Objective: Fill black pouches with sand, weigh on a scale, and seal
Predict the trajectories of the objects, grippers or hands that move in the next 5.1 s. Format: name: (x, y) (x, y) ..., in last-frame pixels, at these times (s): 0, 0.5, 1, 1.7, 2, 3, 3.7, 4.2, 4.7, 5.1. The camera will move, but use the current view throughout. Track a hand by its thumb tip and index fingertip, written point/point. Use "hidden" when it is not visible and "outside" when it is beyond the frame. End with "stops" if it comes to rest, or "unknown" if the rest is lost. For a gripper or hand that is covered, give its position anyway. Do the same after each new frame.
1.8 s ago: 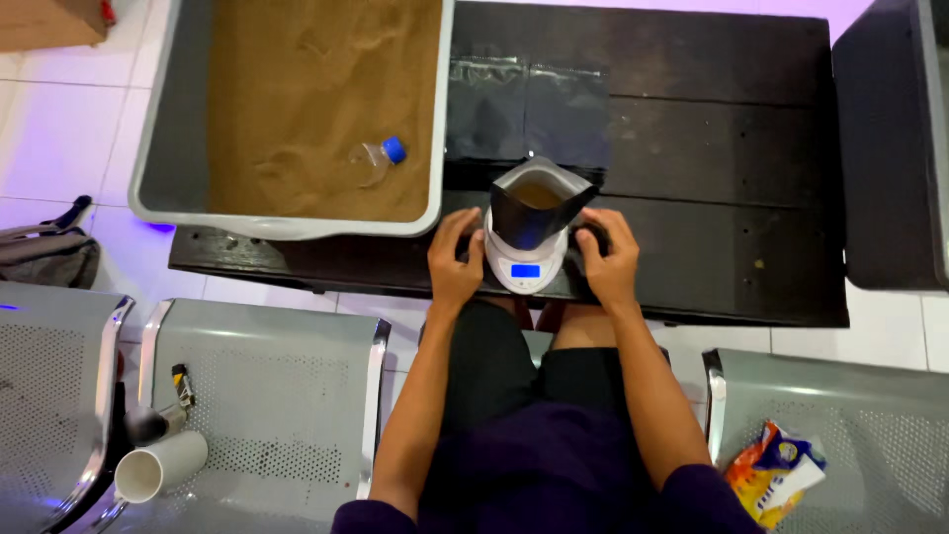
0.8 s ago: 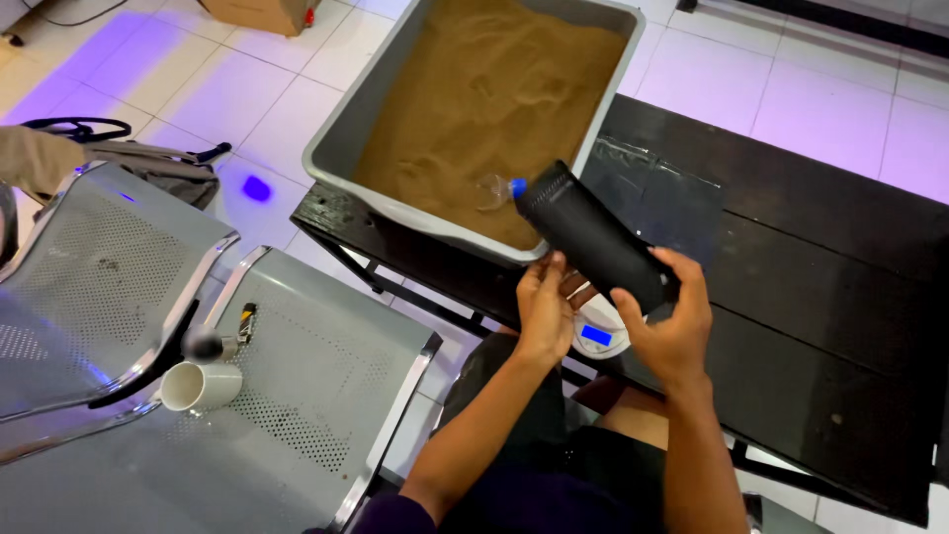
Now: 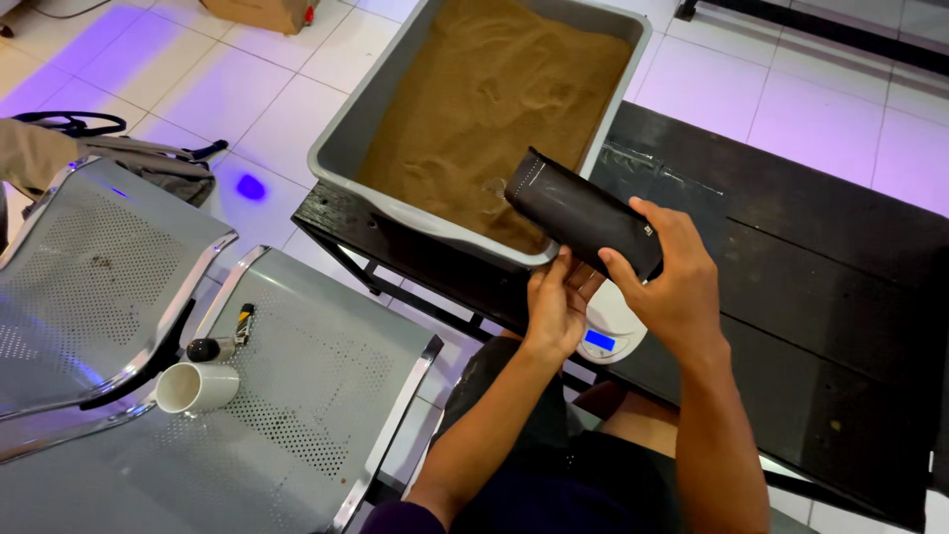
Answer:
black stand-up pouch with sand: (584, 217) (594, 228) (639, 267) (635, 278) (635, 278) (593, 222) (573, 210) (569, 207) (588, 216) (637, 259)
left hand: (568, 243)/(574, 244) (572, 247)/(571, 248) (592, 268)/(592, 259) (564, 279)/(572, 272) (568, 282)/(573, 266) (575, 254)/(581, 253) (569, 240)/(578, 239) (568, 238)/(577, 238) (569, 243)/(575, 242) (588, 264)/(591, 255)
right hand: (602, 245)/(633, 201) (630, 274)/(659, 238) (653, 301)/(655, 296) (696, 326)/(698, 316) (680, 324)/(685, 314) (618, 290)/(673, 232) (597, 266)/(635, 199) (595, 263)/(623, 191) (637, 268)/(655, 236) (653, 295)/(655, 288)

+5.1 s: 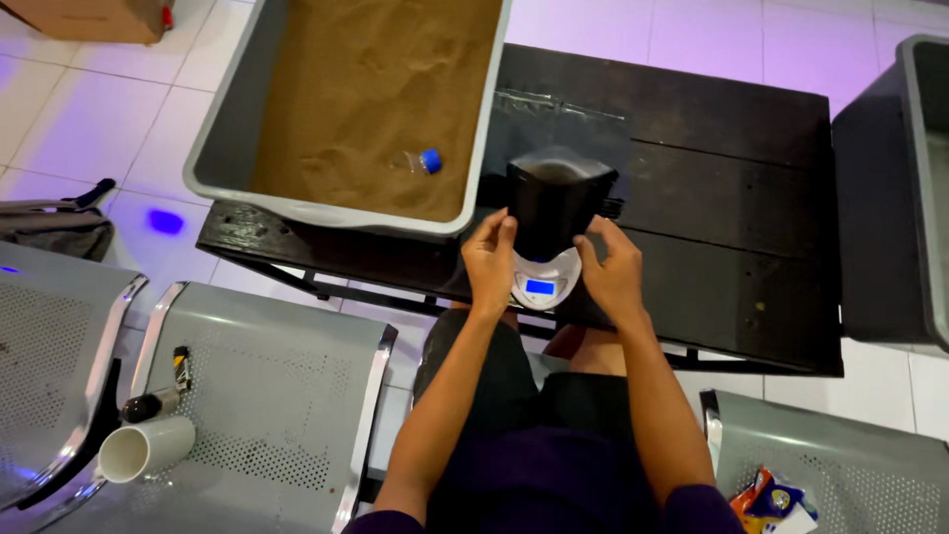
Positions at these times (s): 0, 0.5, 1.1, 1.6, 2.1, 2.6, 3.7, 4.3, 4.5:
black stand-up pouch with sand: (555, 202) (562, 228) (562, 228) (564, 227) (564, 224) (512, 190) (490, 174) (563, 219) (570, 232)
left hand: (510, 219)/(511, 209) (468, 236)/(484, 223) (491, 244)/(500, 235) (520, 234)/(520, 211) (521, 233)/(528, 222) (500, 220)/(509, 212) (487, 209)/(493, 205) (518, 231)/(524, 224) (525, 236)/(530, 228)
right hand: (576, 234)/(577, 227) (598, 262)/(601, 245) (599, 259)/(596, 254) (583, 250)/(590, 235) (585, 247)/(589, 249) (550, 258)/(585, 200) (545, 234)/(575, 183) (585, 248)/(589, 250) (586, 254)/(586, 252)

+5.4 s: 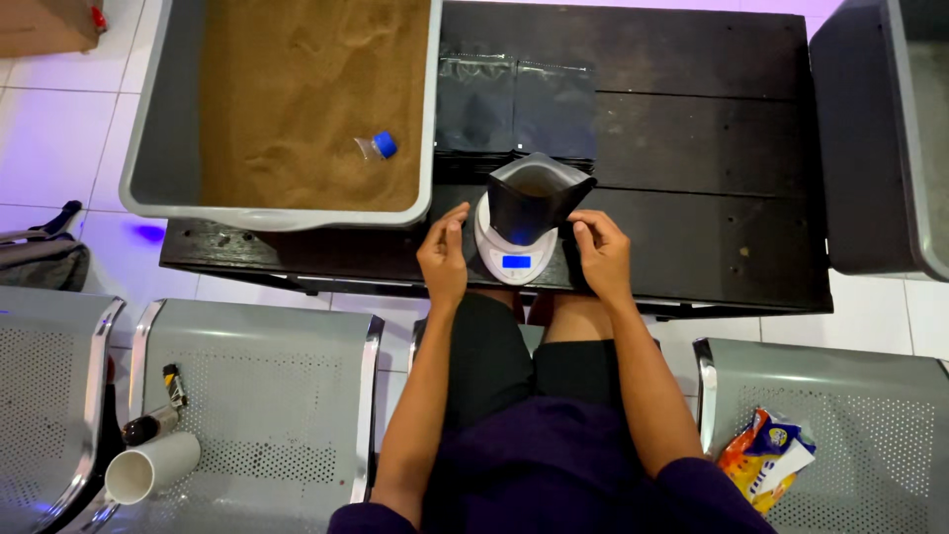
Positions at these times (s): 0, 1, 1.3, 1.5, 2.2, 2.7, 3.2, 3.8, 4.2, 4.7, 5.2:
black stand-up pouch with sand: (531, 199) (502, 177) (469, 163) (444, 156) (434, 153) (501, 173) (528, 195) stops
left hand: (454, 221)/(466, 214) (473, 200)/(475, 197) (456, 200)/(459, 201) (442, 192)/(447, 194) (439, 188)/(443, 190) (464, 200)/(460, 193) (449, 220)/(457, 202) (461, 223)/(470, 215) (463, 223)/(470, 213) (470, 224)/(470, 206) (502, 210)/(500, 199)
right hand: (579, 221)/(568, 217) (550, 214)/(555, 199) (513, 226)/(547, 154) (489, 210)/(528, 129) (480, 210)/(512, 127) (539, 207)/(540, 196) (576, 216)/(571, 202) (575, 216)/(568, 208) (573, 216)/(567, 208) (571, 217)/(568, 207) (555, 205)/(562, 196)

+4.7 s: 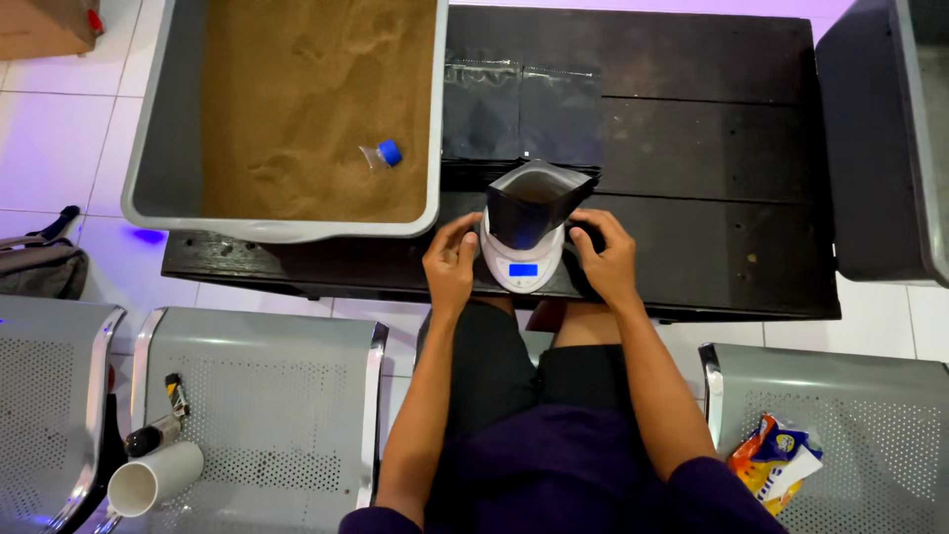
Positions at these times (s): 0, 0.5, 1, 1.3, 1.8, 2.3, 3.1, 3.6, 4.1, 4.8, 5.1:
black stand-up pouch with sand: (531, 205) (537, 204) (657, 258) (672, 262) (676, 263) (681, 266) (667, 258) (665, 262) (669, 265) (670, 261) (671, 272)
left hand: (473, 234)/(473, 216) (505, 219)/(503, 208) (621, 233)/(621, 230) (650, 257)/(643, 231) (655, 269)/(666, 241) (673, 259)/(676, 250) (675, 254)/(680, 249) (681, 259)/(682, 255) (677, 267)/(687, 250) (666, 250)/(685, 234) (652, 253)/(672, 241)
right hand: (574, 226)/(571, 216) (559, 215)/(566, 205) (690, 249)/(692, 252) (689, 260)/(692, 253) (669, 265)/(685, 256) (676, 253)/(680, 259) (663, 249)/(672, 244) (666, 256)/(675, 251) (673, 267)/(680, 254) (702, 248)/(694, 231) (684, 283)/(716, 255)

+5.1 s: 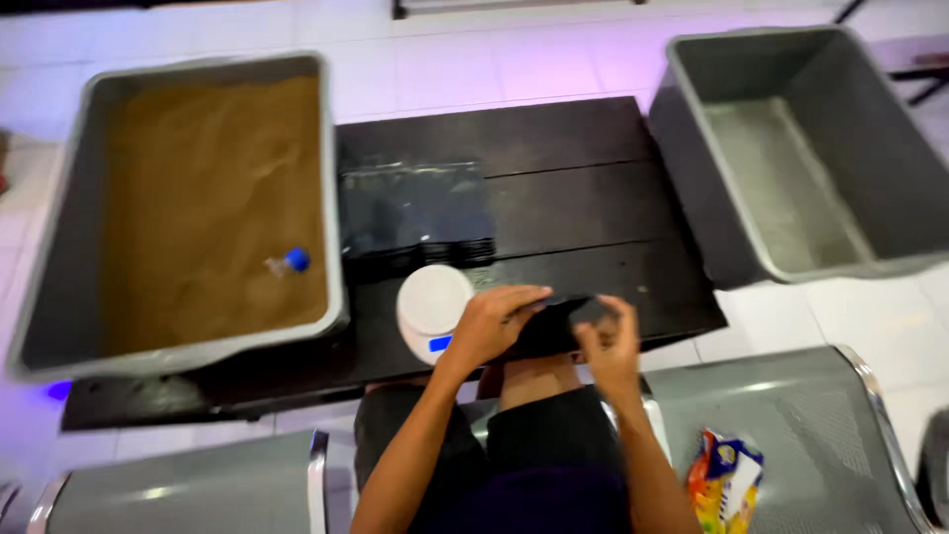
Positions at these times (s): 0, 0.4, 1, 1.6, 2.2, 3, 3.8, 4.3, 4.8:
black stand-up pouch with sand: (564, 319) (649, 263) (854, 83) (812, 109) (837, 91) (779, 105) stops
empty black stand-up pouch: (451, 203) (451, 203) (451, 203) (451, 203) (451, 203) (451, 203) (475, 223) (514, 273) (482, 245)
left hand: (538, 306)/(550, 293) (605, 264)/(655, 249) (848, 67)/(866, 55) (808, 100)/(813, 95) (829, 98)/(830, 73) (508, 259)/(503, 233) (427, 292)/(400, 257) (445, 292)/(448, 292) (498, 291)/(481, 290)
right hand: (581, 326)/(600, 296) (607, 298)/(672, 262) (826, 101)/(886, 73) (763, 114)/(826, 91) (761, 123)/(805, 104) (501, 251)/(495, 238) (528, 219)/(516, 224) (570, 218)/(558, 221) (476, 312)/(493, 282)

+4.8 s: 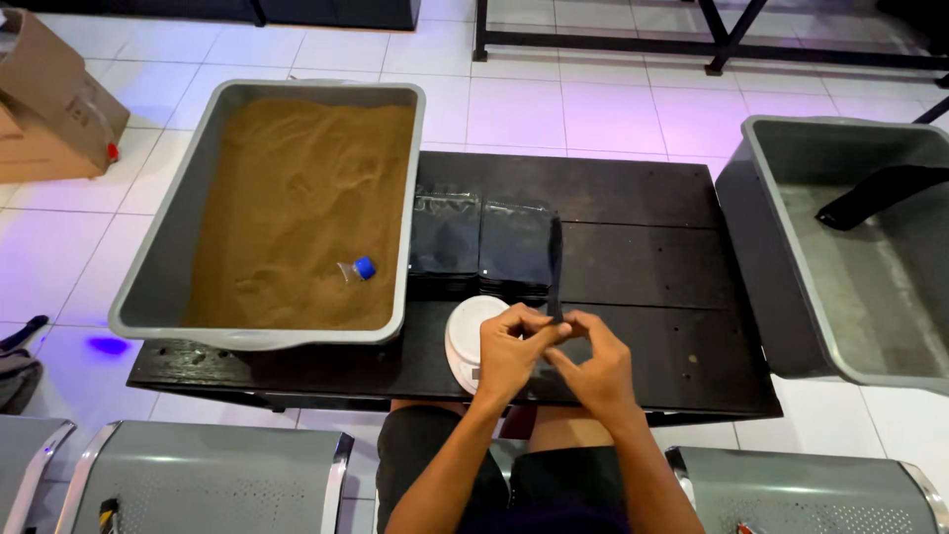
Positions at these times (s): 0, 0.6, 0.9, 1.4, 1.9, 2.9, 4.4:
empty black stand-up pouch: (555, 282) (536, 301) (563, 311) (558, 313) (541, 290) (574, 312) (515, 304)
left hand: (571, 328)/(555, 324) (574, 361)/(555, 346) (572, 359)/(557, 343) (549, 366)/(541, 345) (551, 346)/(536, 315) (526, 286)/(514, 255) (535, 348)/(558, 282)
right hand: (545, 344)/(566, 319) (560, 357)/(566, 354) (576, 351)/(572, 348) (556, 353)/(555, 352) (569, 355)/(570, 357) (572, 371)/(581, 336) (583, 332)/(569, 317)

